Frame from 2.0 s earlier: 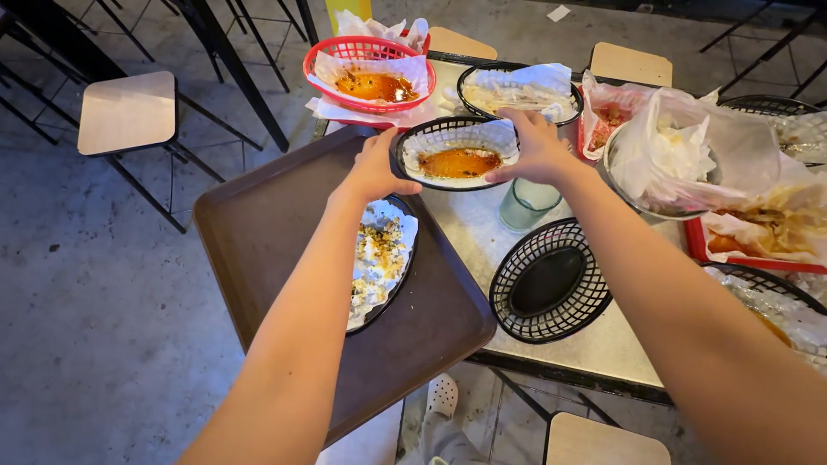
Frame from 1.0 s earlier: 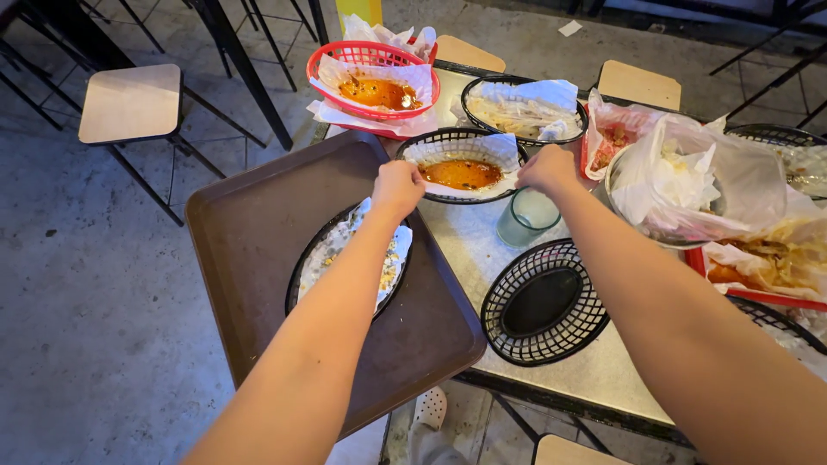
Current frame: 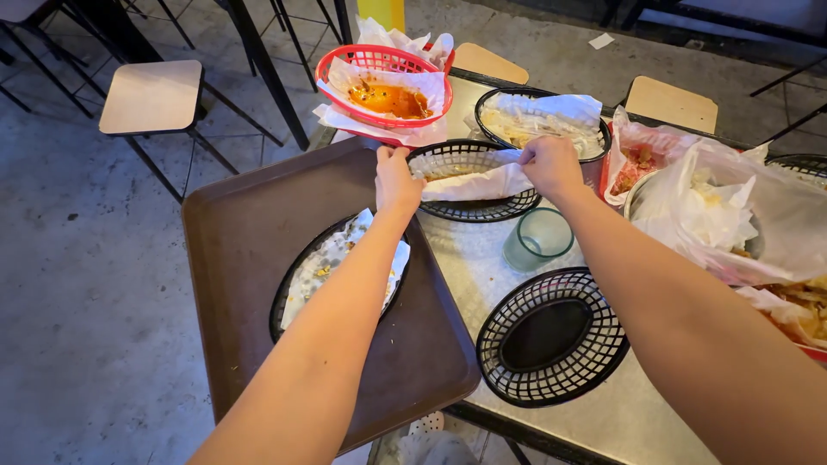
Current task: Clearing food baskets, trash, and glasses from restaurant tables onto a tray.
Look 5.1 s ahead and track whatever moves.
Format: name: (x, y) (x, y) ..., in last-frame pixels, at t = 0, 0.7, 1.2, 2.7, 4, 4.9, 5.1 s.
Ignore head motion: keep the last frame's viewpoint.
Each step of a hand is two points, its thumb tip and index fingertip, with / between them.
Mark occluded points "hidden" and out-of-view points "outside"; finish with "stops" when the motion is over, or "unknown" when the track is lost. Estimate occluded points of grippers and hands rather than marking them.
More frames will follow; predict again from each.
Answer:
sauce-stained paper liner: (470, 177) (472, 179) (476, 174) (492, 189) (663, 94) (694, 188) (708, 176)
left hand: (423, 182)/(408, 152) (418, 177)/(415, 149) (420, 166)/(425, 143) (470, 159)/(469, 158) (607, 44)/(584, 58) (696, 192)/(713, 162) (682, 167)/(689, 110)
right hand: (525, 166)/(522, 161) (527, 167)/(518, 160) (537, 171)/(531, 166) (514, 169)/(510, 141) (733, 89)/(732, 83) (721, 197)/(715, 178) (766, 162)/(784, 129)

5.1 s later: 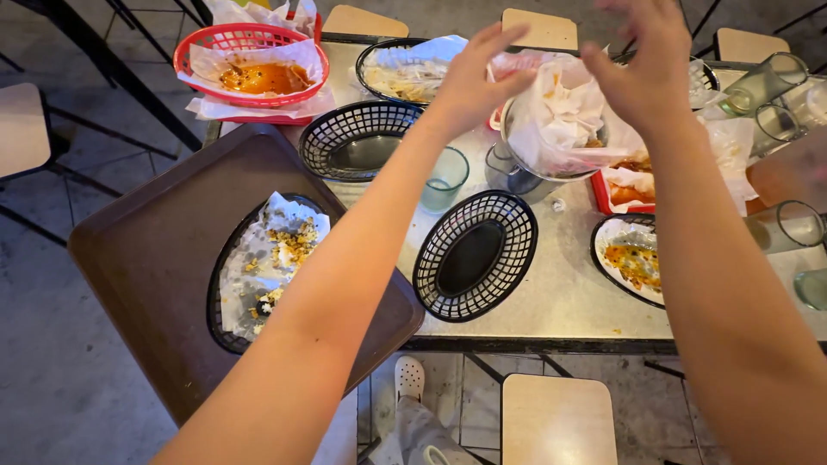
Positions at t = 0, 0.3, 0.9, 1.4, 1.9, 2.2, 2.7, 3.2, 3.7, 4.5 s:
black oval plastic basket: (474, 256) (474, 256) (467, 252) (464, 255) (399, 246) (346, 180) (331, 120) (342, 113) (352, 122) (194, 174)
left hand: (532, 82)/(525, 28) (470, 112)/(462, 83) (436, 224)/(432, 205) (414, 246)/(421, 224) (347, 218)/(355, 202) (291, 151)/(294, 143) (261, 122)/(258, 116) (283, 118)/(276, 109) (297, 130)/(292, 123) (154, 206)/(149, 202)
right hand: (591, 61)/(596, 27) (519, 90)/(514, 71) (499, 219)/(493, 207) (529, 227)/(530, 191) (485, 198)/(489, 194) (443, 135)/(449, 131) (415, 95)/(421, 94) (420, 101)/(427, 94) (432, 119)/(440, 109) (311, 128)/(309, 120)

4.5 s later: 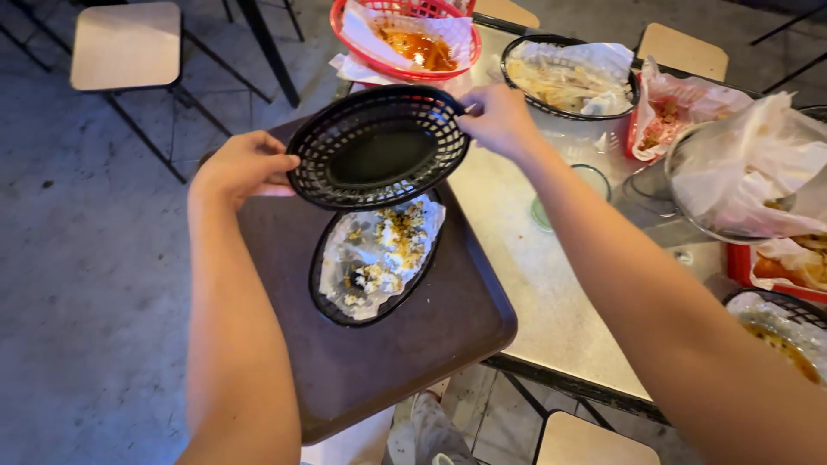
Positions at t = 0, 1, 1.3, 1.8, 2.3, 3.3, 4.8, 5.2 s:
black oval plastic basket: (377, 147) (327, 153) (332, 163) (333, 148) stops
brown serving tray: (357, 278) (357, 278) (357, 278) (364, 263) (383, 253) (385, 243) (385, 219) (390, 214)
left hand: (298, 160)/(292, 154) (260, 163)/(250, 155) (260, 159)/(248, 157) (236, 214)/(230, 187) (245, 232)/(232, 211) (244, 266)/(190, 220) (235, 190)/(235, 176) (239, 186)/(241, 173)
right hand: (464, 121)/(461, 112) (411, 145)/(410, 121) (420, 156)/(419, 135) (450, 179)/(447, 161) (486, 184)/(478, 169) (500, 191)/(486, 168) (519, 233)/(525, 209) (538, 208)/(549, 162)

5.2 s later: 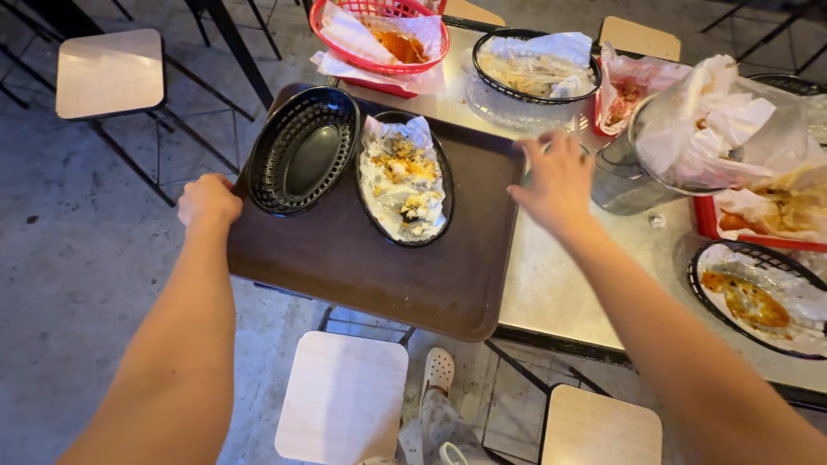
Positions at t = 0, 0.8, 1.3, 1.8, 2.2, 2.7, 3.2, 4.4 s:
brown serving tray: (379, 213) (395, 198) (395, 198) (395, 198) (395, 198) (395, 198) (377, 200) (426, 197)
green-tinted drinking glass: (559, 175) (571, 171) (569, 173) (611, 252) (625, 243) stops
left hand: (230, 200)/(231, 187) (550, 175)/(564, 113) (572, 202)/(557, 138) (618, 268)/(608, 216) (626, 233)/(628, 197) (366, 96)/(367, 88) (269, 162)/(250, 144) (294, 170)/(295, 163)
right hand: (516, 193)/(522, 149) (557, 209)/(612, 149) (550, 198)/(589, 164) (583, 266)/(632, 241) (662, 266)/(720, 241) (511, 199)/(532, 169) (504, 225)/(530, 196) (550, 233)/(570, 203)

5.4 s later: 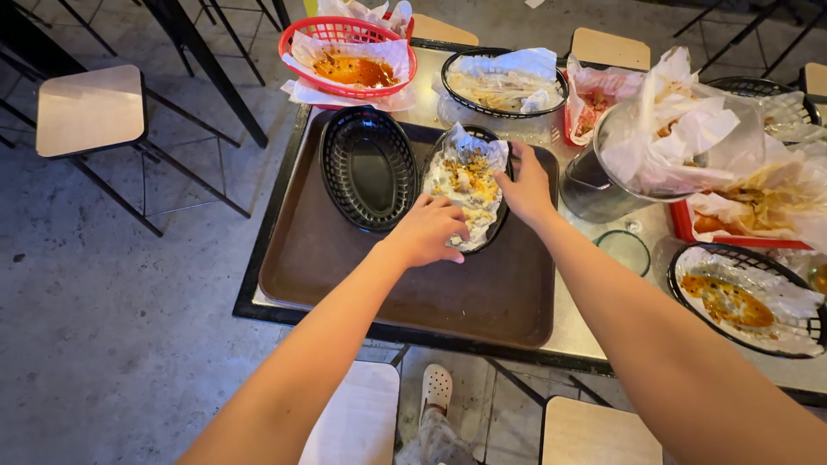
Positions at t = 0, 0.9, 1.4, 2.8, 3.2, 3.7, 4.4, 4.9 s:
crumb-covered paper liner: (467, 183) (461, 194) (459, 196) (462, 211) (466, 212) (471, 205) (614, 77) (697, 117)
left hand: (457, 262)/(465, 240) (431, 245)/(430, 243) (435, 249)/(428, 243) (443, 227)/(464, 181) (444, 208)/(456, 175) (450, 198)/(455, 188) (599, 84)/(594, 69) (687, 114)/(683, 101)
right hand: (496, 172)/(515, 141) (494, 173)/(492, 154) (479, 192)/(469, 172) (476, 217)/(469, 207) (481, 210)/(475, 200) (486, 198)/(480, 186) (632, 77)/(623, 55) (715, 118)/(712, 93)

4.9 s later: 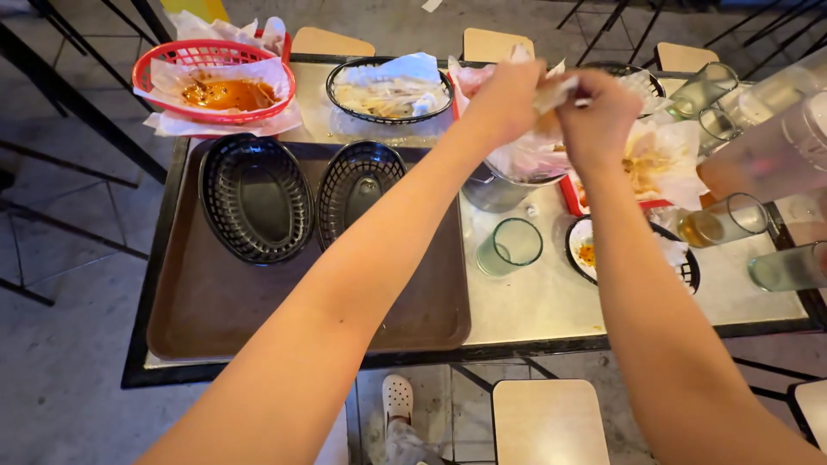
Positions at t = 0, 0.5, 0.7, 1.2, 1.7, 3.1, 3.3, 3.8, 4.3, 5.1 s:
black oval plastic basket: (362, 196) (362, 196) (362, 196) (362, 196) (362, 196) (362, 196) (362, 196) (362, 196) (371, 203) (263, 196)
crumb-covered paper liner: (552, 98) (534, 111) (528, 113) (515, 123) (516, 121) (534, 108) stops
left hand: (544, 97)/(540, 86) (524, 141)/(513, 128) (513, 161)/(507, 142) (481, 128)/(474, 117) (486, 129)/(482, 127) (316, 112)/(308, 89) (261, 137)/(253, 118) (266, 192)/(266, 178) (324, 236)/(317, 209) (206, 206)/(196, 208)
right hand: (565, 98)/(557, 77) (539, 134)/(540, 122) (534, 146)/(526, 130) (526, 135)/(520, 122) (527, 140)/(514, 132) (326, 109)/(309, 74) (293, 139)/(278, 106) (342, 190)/(335, 166) (403, 224)/(406, 196) (306, 197)/(314, 172)

